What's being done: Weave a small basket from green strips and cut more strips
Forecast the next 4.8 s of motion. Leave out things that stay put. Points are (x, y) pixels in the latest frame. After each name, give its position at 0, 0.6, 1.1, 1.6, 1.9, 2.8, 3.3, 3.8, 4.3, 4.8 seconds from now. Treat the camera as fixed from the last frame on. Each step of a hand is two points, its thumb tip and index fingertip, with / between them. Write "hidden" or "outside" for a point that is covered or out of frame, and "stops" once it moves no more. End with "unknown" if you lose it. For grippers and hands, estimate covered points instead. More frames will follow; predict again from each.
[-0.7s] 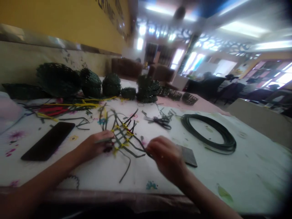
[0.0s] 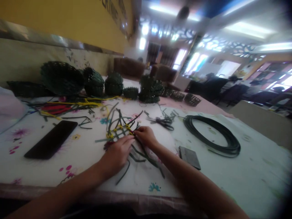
left hand: (131, 146)/(136, 140) (133, 141)/(135, 134) (133, 140)/(136, 134) (132, 140)/(136, 135) (130, 141)/(136, 136) (131, 137)/(132, 138) (132, 134)/(131, 139) (133, 137)/(132, 139) (131, 137)/(132, 138) (131, 136)/(132, 137)
right hand: (135, 132)/(135, 135) (138, 134)/(137, 137) (139, 134)/(142, 139) (138, 137)/(140, 142) (135, 143)/(133, 145) (138, 138)/(136, 139) (134, 139)/(133, 139) (135, 138)/(132, 139) (136, 136)/(136, 137) (135, 143)/(133, 145)

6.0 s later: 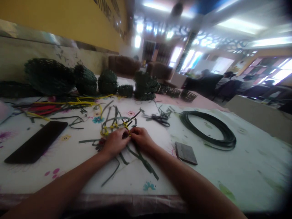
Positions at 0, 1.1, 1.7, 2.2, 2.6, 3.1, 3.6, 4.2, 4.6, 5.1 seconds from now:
left hand: (130, 137)/(129, 136) (128, 132)/(128, 135) (126, 133)/(126, 131) (126, 132)/(125, 130) (126, 133)/(126, 131) (130, 136)/(130, 139) (130, 134)/(131, 132) (127, 134)/(128, 135) (126, 134)/(127, 136) (132, 137)/(133, 137)
right hand: (131, 135)/(129, 136) (131, 137)/(129, 136) (129, 138)/(127, 138) (131, 137)/(129, 139) (131, 136)/(130, 138) (132, 134)/(130, 135) (132, 140)/(129, 138) (135, 133)/(135, 137) (135, 133)/(135, 137) (135, 136)/(132, 137)

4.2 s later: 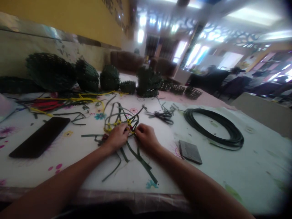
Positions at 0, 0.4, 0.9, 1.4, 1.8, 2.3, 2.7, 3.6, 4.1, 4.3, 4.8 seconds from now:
left hand: (129, 131)/(130, 132) (129, 131)/(129, 132) (134, 134)/(135, 134) (133, 135)/(134, 135) (132, 134)/(132, 136) (133, 133)/(133, 135) (132, 132)/(132, 134) (130, 134)/(132, 136) (130, 133)/(132, 134) (131, 132)/(132, 134) (125, 132)/(127, 128)
right hand: (138, 131)/(137, 134) (138, 131)/(137, 134) (137, 133)/(135, 134) (136, 132)/(131, 130) (136, 131)/(133, 133) (136, 131)/(134, 132) (137, 135)/(137, 136) (137, 137)/(135, 141) (134, 140)/(133, 144) (133, 139)/(132, 143) (131, 133)/(129, 133)

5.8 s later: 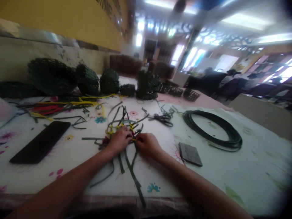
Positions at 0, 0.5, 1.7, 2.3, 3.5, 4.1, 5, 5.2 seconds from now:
green strip lattice with yellow ties: (121, 133) (120, 130) (124, 122) (124, 122) (124, 122) (119, 129) (120, 133) (120, 134)
left hand: (131, 138)/(133, 140) (132, 133)/(133, 136) (135, 132)/(136, 134) (136, 131)/(136, 132) (137, 132)/(135, 132) (134, 139)/(131, 139) (136, 142)/(133, 136) (135, 142)/(134, 135)
right hand: (139, 141)/(137, 144) (138, 137)/(134, 137) (136, 133)/(138, 134) (135, 135)/(137, 134) (139, 131)/(139, 128) (135, 136)/(134, 133) (137, 133)/(138, 136) (137, 133)/(138, 136)

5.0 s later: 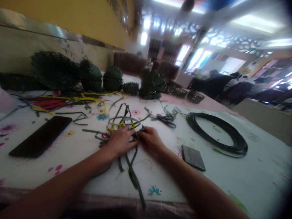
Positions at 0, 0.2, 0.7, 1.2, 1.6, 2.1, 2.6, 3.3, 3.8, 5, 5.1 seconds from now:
left hand: (137, 142)/(135, 135) (137, 142)/(136, 134) (136, 144)/(135, 137) (137, 143)/(135, 137) (135, 141)/(136, 136) (136, 141)/(135, 132) (137, 140)/(136, 134) (135, 141)/(134, 135) (136, 141)/(135, 130) (133, 132)/(137, 128) (129, 131)/(134, 130)
right hand: (139, 133)/(140, 136) (139, 133)/(140, 136) (138, 135)/(142, 137) (139, 134)/(144, 136) (140, 135)/(145, 137) (141, 134)/(141, 134) (138, 130)/(138, 135) (138, 133)/(142, 139) (137, 131)/(135, 128) (139, 131)/(139, 124) (139, 132)/(140, 123)

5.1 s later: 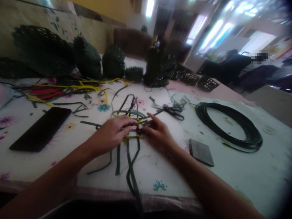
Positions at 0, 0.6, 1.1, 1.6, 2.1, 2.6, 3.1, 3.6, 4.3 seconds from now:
left hand: (133, 126)/(139, 124) (118, 146)/(127, 143) (132, 136)/(135, 133) (132, 137)/(132, 136) (133, 132)/(133, 134) (134, 128)/(128, 131) (132, 126)/(129, 127) (130, 127)/(130, 130) (120, 147)/(125, 139)
right hand: (144, 126)/(145, 115) (147, 139)/(146, 144) (141, 138)/(140, 137) (139, 138)/(141, 141) (139, 130)/(143, 136) (139, 126)/(143, 129) (138, 125)/(137, 128) (141, 128)/(136, 127) (137, 126)/(137, 128)

